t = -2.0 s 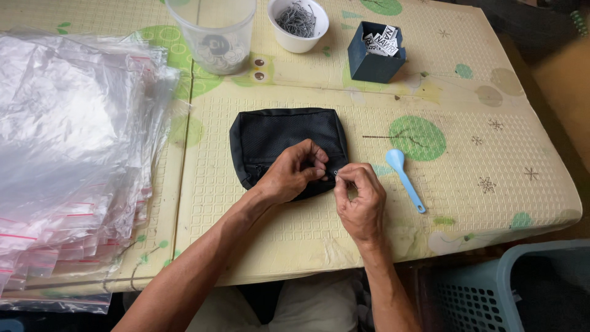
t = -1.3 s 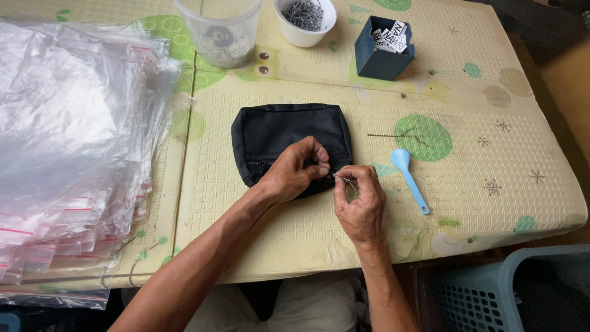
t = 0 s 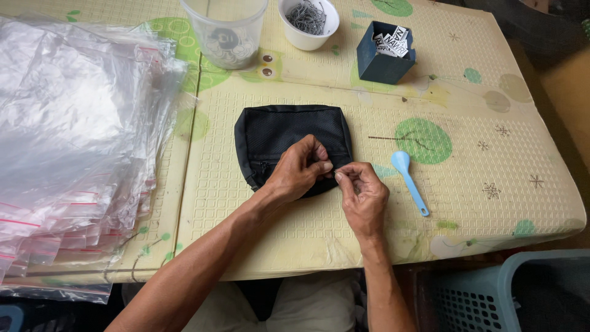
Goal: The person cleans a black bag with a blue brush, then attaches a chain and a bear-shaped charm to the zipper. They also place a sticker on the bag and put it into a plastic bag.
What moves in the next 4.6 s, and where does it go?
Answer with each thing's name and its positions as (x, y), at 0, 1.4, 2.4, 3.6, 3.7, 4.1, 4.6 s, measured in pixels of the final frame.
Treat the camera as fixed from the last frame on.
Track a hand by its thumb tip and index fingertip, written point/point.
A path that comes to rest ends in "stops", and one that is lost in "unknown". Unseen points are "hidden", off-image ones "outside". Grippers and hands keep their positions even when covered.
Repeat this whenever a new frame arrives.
left hand: (331, 166)/(329, 160) (331, 171)/(336, 161) (336, 174)/(343, 168) (332, 170)/(336, 158) (332, 170)/(336, 158) (334, 172)/(341, 160) (329, 175)/(335, 161)

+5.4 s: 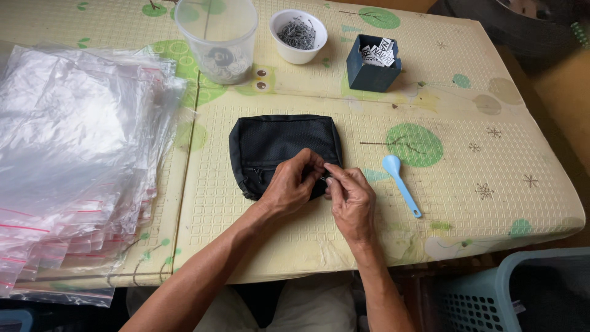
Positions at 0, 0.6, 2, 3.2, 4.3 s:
brown and white bear-shaped charm: (221, 56) (221, 56) (221, 56) hidden (224, 29)
left hand: (317, 175)/(322, 166) (318, 175)/(317, 161) (317, 175)/(314, 163) (230, 37)/(217, 30) (241, 35)/(223, 18)
right hand: (333, 176)/(326, 166) (326, 177)/(327, 174) (333, 185)/(319, 180) (324, 177)/(323, 181) (325, 171)/(324, 176)

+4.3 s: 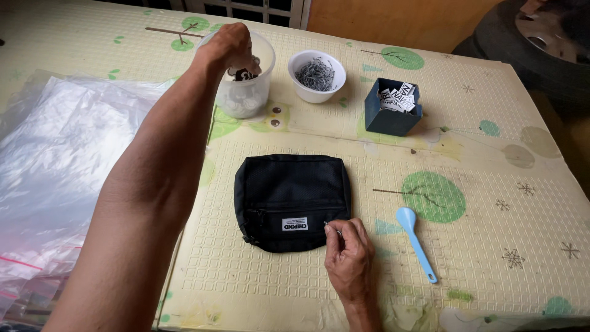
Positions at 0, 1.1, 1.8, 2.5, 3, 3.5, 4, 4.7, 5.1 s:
small metal ball chain: (328, 224) (328, 224) (327, 223) (327, 228) (326, 227) (325, 231) (318, 232) (324, 226) (331, 231)
brown and white bear-shaped charm: (243, 71) (243, 40) (253, 26) (312, 170) (300, 214) (304, 213) (299, 214) (313, 217) (315, 221)
left hand: (260, 76)/(244, 60) (236, 24)/(230, 32) (246, 14)/(247, 13) (311, 160)/(310, 157) (310, 202)/(316, 200) (307, 213)/(305, 198) (311, 235)/(315, 201) (309, 220)/(305, 225) (313, 227)/(320, 223)
right hand: (331, 226)/(329, 230) (331, 226)/(330, 231) (328, 225)/(327, 228) (330, 228)/(328, 232) (328, 229)/(325, 232) (328, 231)/(326, 236) (320, 232)/(321, 238) (325, 226)/(325, 233) (327, 226)/(327, 233)

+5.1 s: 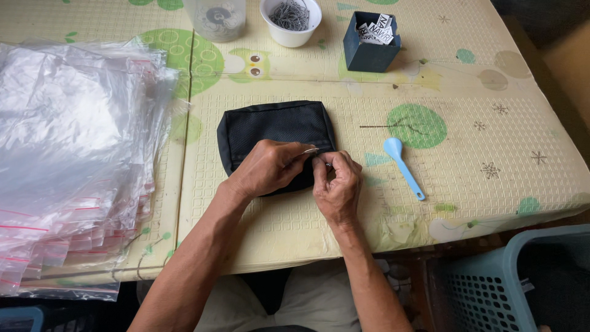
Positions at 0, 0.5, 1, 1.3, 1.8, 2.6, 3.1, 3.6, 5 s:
small metal ball chain: (323, 161) (324, 163) (324, 165) (322, 166) (324, 170) (321, 172) (319, 174) (322, 169) (328, 170)
brown and white bear-shaped charm: (306, 152) (305, 159) (310, 164) (309, 167) (303, 177) (297, 151) (311, 157) (310, 163) (312, 165)
left hand: (305, 159)/(311, 154) (305, 166)/(319, 152) (309, 161)/(315, 149) (305, 161)/(309, 139) (307, 164)/(306, 158) (315, 170)/(311, 166) (316, 176)/(320, 153) (315, 171)/(322, 152) (316, 169)/(317, 157)
right hand: (318, 158)/(319, 164) (317, 157)/(318, 163) (316, 162)/(316, 163) (314, 164)/(314, 165) (331, 171)/(326, 162) (320, 173)/(313, 170) (322, 172)/(316, 174) (322, 170)/(319, 172) (327, 174)/(333, 162)

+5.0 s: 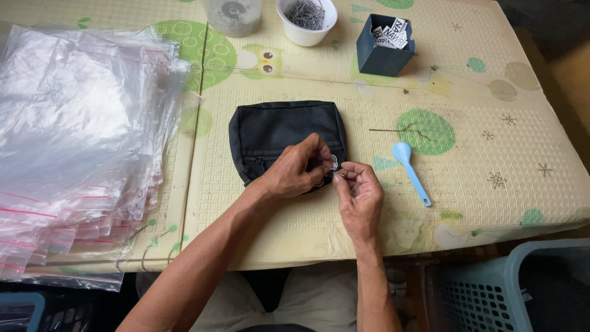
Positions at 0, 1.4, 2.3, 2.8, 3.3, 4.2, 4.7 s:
left hand: (327, 170)/(328, 158) (329, 170)/(331, 166) (324, 170)/(328, 165) (328, 168)/(333, 167) (327, 168)/(336, 169) (331, 169)/(337, 169) (330, 168)/(336, 158)
right hand: (337, 176)/(344, 164) (336, 174)/(335, 172) (335, 170)/(334, 175) (336, 172)/(336, 174) stops

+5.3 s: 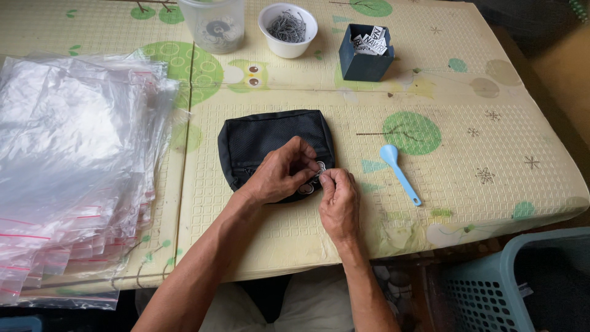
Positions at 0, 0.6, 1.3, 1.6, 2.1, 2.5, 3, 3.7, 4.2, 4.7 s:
right hand: (324, 174)/(324, 177) (326, 174)/(324, 178) (334, 175)/(337, 167) (334, 173)/(335, 164) (319, 172)/(317, 171) (331, 170)/(326, 172) (330, 171)/(326, 177) (324, 187)/(321, 178) (325, 183)/(330, 176) (326, 170)/(324, 173)

